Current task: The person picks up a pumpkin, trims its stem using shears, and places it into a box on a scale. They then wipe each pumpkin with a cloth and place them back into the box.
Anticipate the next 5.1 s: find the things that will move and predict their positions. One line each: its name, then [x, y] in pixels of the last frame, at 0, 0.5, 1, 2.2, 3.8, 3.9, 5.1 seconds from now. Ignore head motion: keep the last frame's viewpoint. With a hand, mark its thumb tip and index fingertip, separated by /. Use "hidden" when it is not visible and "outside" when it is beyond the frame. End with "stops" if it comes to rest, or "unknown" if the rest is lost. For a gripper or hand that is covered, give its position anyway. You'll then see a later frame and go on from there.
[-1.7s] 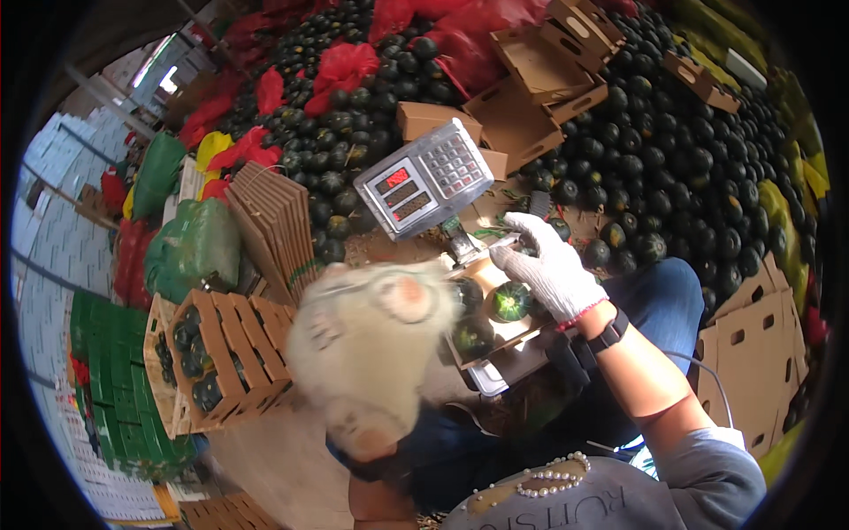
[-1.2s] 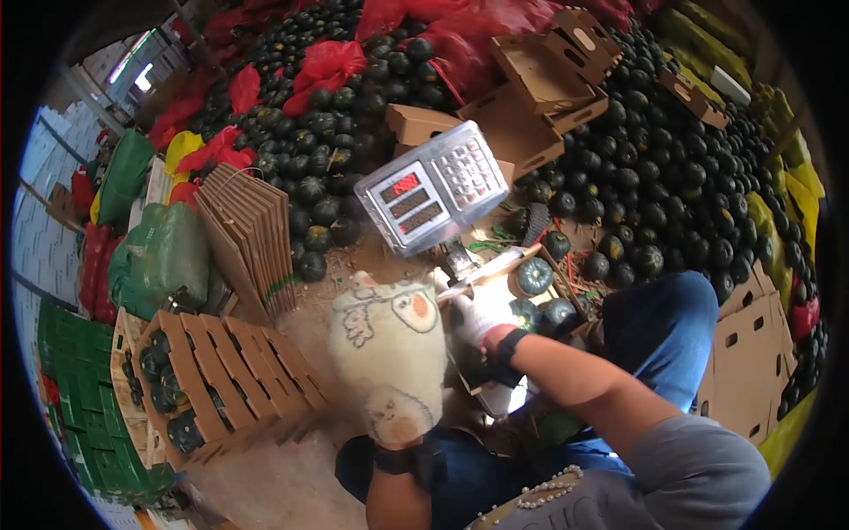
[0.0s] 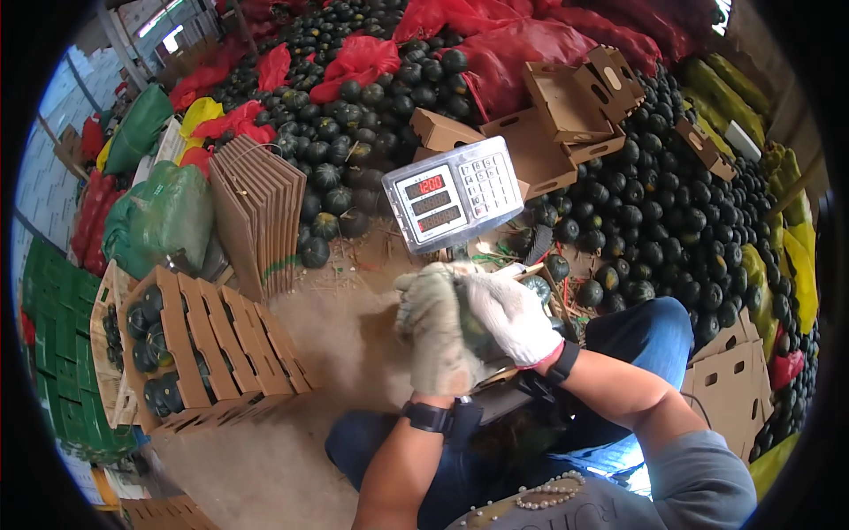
cream patterned cloth: [435, 325] [412, 335] [411, 343] [363, 330] [491, 314] [472, 320] [446, 321]
dark green pumpkin: [475, 318] [463, 341] [451, 324] [461, 325] stops
dark green pumpkin: [535, 289] [535, 289] [535, 289] [535, 289] [525, 326] [513, 329] [487, 318]
left hand: [449, 297]/[459, 286] [430, 307]/[452, 304] [434, 311]/[428, 286] [407, 326]/[397, 301] [518, 309]/[514, 279] [498, 302]/[502, 281] [452, 277]/[478, 280]
right hand: [458, 330]/[456, 299] [458, 347]/[450, 316] [455, 326]/[458, 290] [495, 330]/[506, 311] [503, 289]/[505, 264] [495, 303]/[497, 276] [491, 320]/[474, 308]

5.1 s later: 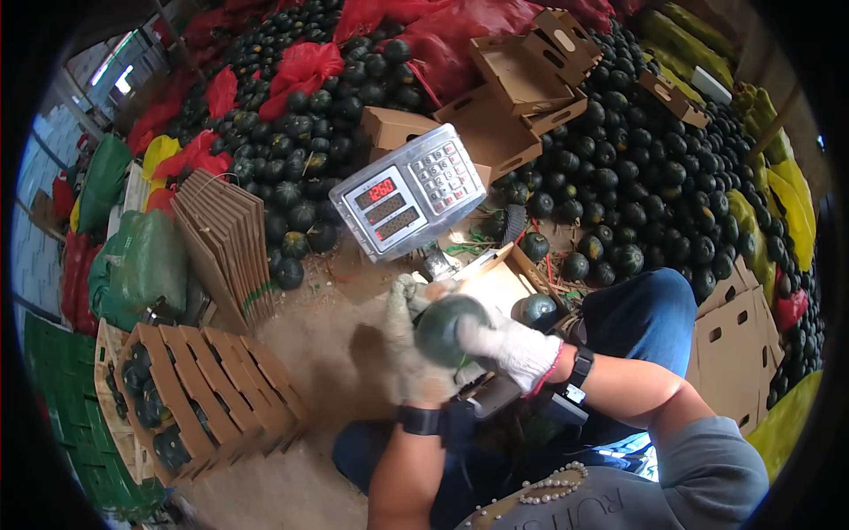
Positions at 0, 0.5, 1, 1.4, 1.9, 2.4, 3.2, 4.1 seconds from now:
cream patterned cloth: [411, 338] [422, 343] [393, 338] [411, 337] [449, 352] [428, 345] [407, 354] [273, 434]
cardboard tray box: [499, 302] [499, 302] [499, 302] [499, 302] [499, 302] [499, 302] [499, 302] [481, 324]
dark green pumpkin: [451, 331] [462, 324] [498, 289] stops
dark green pumpkin: [536, 313] [536, 313] [490, 330] [450, 343] [463, 307] [460, 308] [467, 346] [532, 318]
left hand: [408, 291]/[437, 288] [454, 308]/[441, 304] [433, 334]/[414, 311] [403, 298]/[420, 291] [465, 304]/[463, 298] [442, 317]/[425, 292] [443, 315]/[435, 312] [221, 420]/[244, 422]
right hand: [458, 329]/[442, 315] [452, 340]/[453, 315] [523, 329]/[514, 303] [448, 346]/[448, 309] [445, 327]/[446, 300] [450, 329]/[454, 280] [447, 373]/[438, 320] [495, 359]/[498, 359]

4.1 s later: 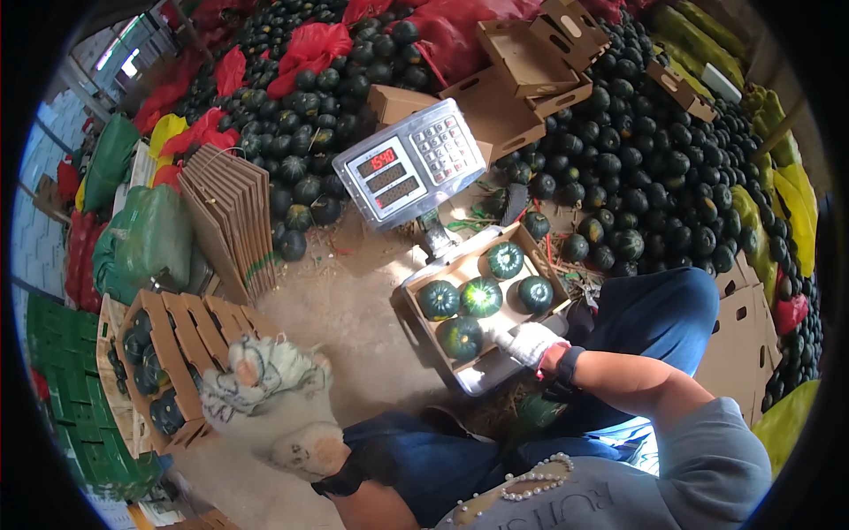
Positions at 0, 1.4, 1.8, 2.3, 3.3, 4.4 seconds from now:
cream patterned cloth: [265, 384] [327, 341] [320, 335] [372, 276] [763, 241] [753, 238]
cardboard tray box: [491, 117] [496, 96] [512, 67] [504, 274] [500, 288] [504, 278]
left hand: [215, 368]/[238, 369] [279, 309]/[288, 307] [279, 291]/[284, 287] [405, 225]/[400, 218] [498, 324]/[487, 306] [496, 301]/[477, 262]
right hand: [495, 332]/[499, 334] [480, 161]/[482, 130] [578, 78]/[571, 47] [545, 287]/[539, 270] [775, 243]/[773, 233] [579, 221]/[579, 221]

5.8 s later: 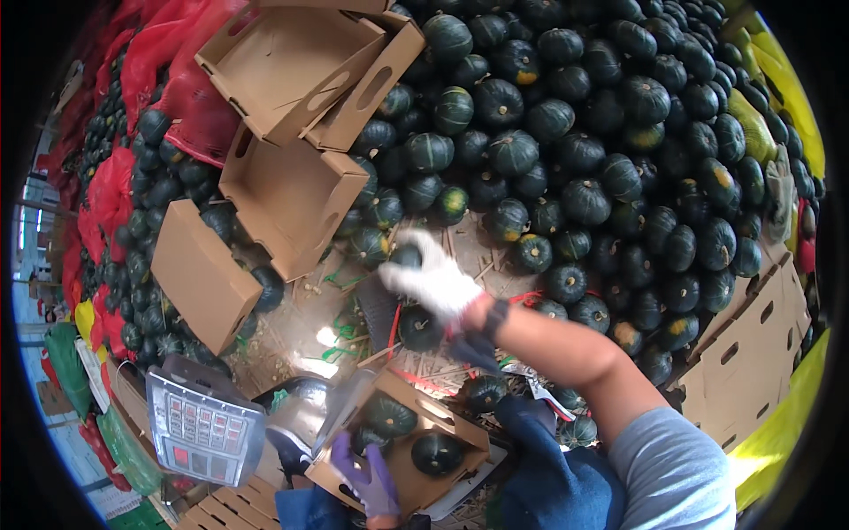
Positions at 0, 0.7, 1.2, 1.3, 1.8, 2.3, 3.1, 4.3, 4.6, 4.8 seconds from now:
dark green pumpkin: [405, 258] [394, 486] [398, 473] [407, 476] [411, 477] stops
green pumpkin with yellow spot: hidden [480, 183] [540, 340] [516, 389] [421, 515] [394, 492] [420, 493] hidden hidden hidden
green pumpkin with yellow patch: hidden [544, 320] [544, 320] [544, 320] [544, 320] [523, 313] [514, 357] [454, 411] [427, 432] outside
left hand: [375, 449]/[340, 434] [404, 486]/[373, 464] [392, 475]/[385, 458] [397, 476]/[389, 460] outside/[390, 473] [408, 498]/[385, 475] [370, 500]/[416, 452] unknown
right hand: [387, 279]/[399, 247] [483, 204]/[478, 181] [571, 303]/[536, 296] [524, 401]/[497, 363] [439, 429]/[433, 414] [525, 324]/[514, 301] [524, 337]/[494, 323] [552, 271]/[535, 253] [461, 438]/[401, 388] outside

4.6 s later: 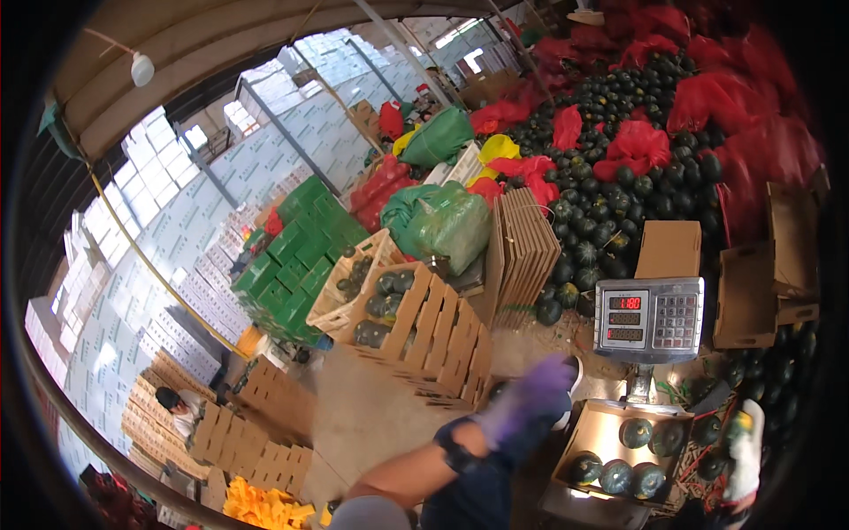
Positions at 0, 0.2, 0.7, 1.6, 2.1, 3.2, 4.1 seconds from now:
green pumpkin with yellow patch: [740, 427] [612, 434] [334, 196] [353, 378] hidden hidden [320, 467]
left hand: [557, 387]/[563, 369] [617, 444]/[624, 405] [353, 189]/[353, 175] [396, 381]/[402, 309] [133, 256]/[193, 143] [353, 510]/[367, 513] [305, 444]/[321, 445]
right hand: [734, 446]/[744, 410] [646, 478]/[647, 440] unknown

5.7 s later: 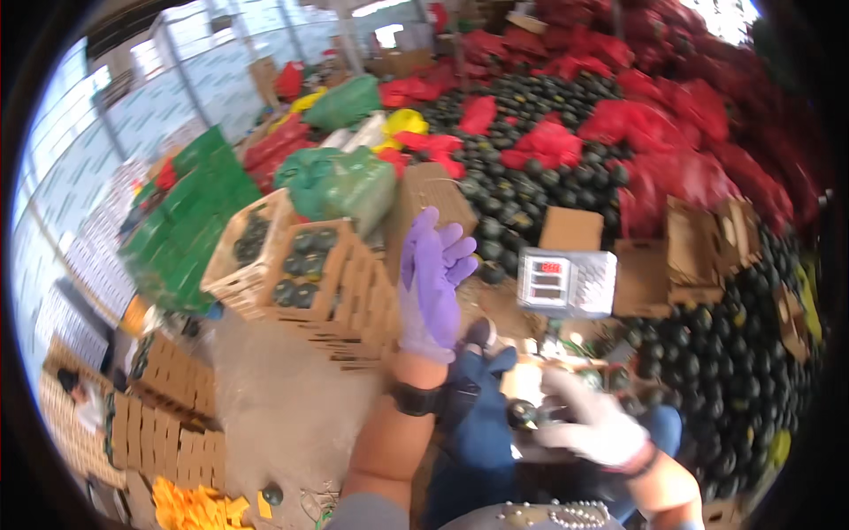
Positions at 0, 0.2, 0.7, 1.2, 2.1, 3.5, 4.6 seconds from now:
small dark green pumpkin: [573, 378] [573, 378] [573, 378] [573, 378] [573, 378] [573, 378] [542, 385]
dark green pumpkin: [637, 375] [637, 375] [637, 375] [621, 371] [611, 417] [600, 407] [560, 412]
metal shears: hidden hidden hidden [626, 443] [613, 452] [627, 419] [581, 385]
left hand: [423, 237]/[437, 218] [579, 287]/[570, 260] [552, 362]/[553, 359] [544, 405]/[538, 398] [596, 393]/[614, 403] [608, 388]/[606, 391] [552, 395]/[554, 370]
right hand: [540, 436]/[544, 385] [533, 426]/[523, 423] [707, 405]/[701, 398] [610, 390]/[612, 368] [605, 464]/[620, 448] [623, 437]/[624, 428] [587, 395]/[585, 374]

